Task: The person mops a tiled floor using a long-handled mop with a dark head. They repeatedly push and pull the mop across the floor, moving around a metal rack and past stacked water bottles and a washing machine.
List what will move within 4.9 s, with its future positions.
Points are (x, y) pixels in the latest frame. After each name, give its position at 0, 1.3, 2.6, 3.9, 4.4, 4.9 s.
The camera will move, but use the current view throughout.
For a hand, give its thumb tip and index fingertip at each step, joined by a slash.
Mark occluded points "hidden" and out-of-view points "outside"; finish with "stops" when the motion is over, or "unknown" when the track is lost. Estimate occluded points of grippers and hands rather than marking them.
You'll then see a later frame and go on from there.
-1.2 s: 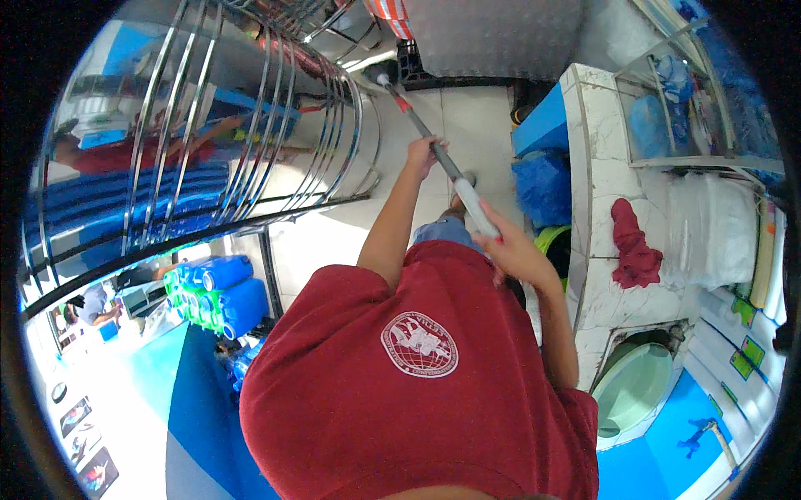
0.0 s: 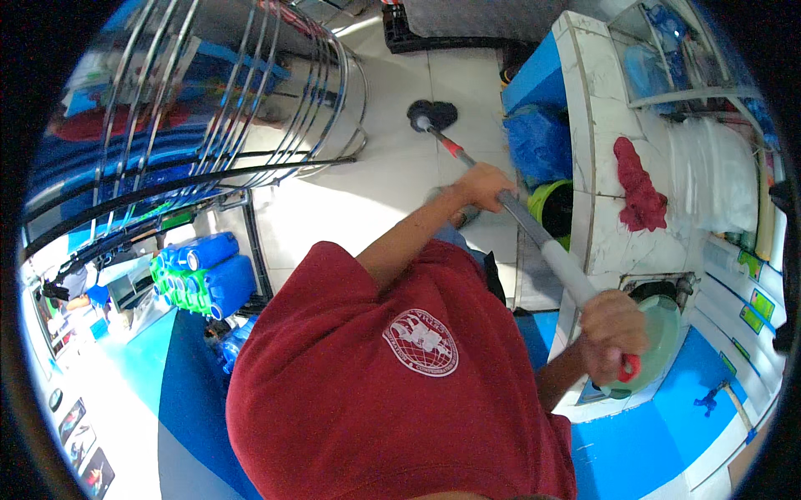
long-handled mop with dark head: (516, 210) (481, 211) (549, 216) (478, 64) (480, 75) (503, 64)
left hand: (498, 206)/(509, 196) (458, 201)/(456, 181) (494, 176)/(497, 161) (456, 84)/(447, 85) (457, 95)/(448, 85) (446, 68)/(448, 63)
right hand: (606, 351)/(601, 346) (550, 278)/(543, 279) (655, 374)/(653, 367) (619, 44)/(604, 39) (573, 58)/(568, 57) (627, 58)/(626, 54)

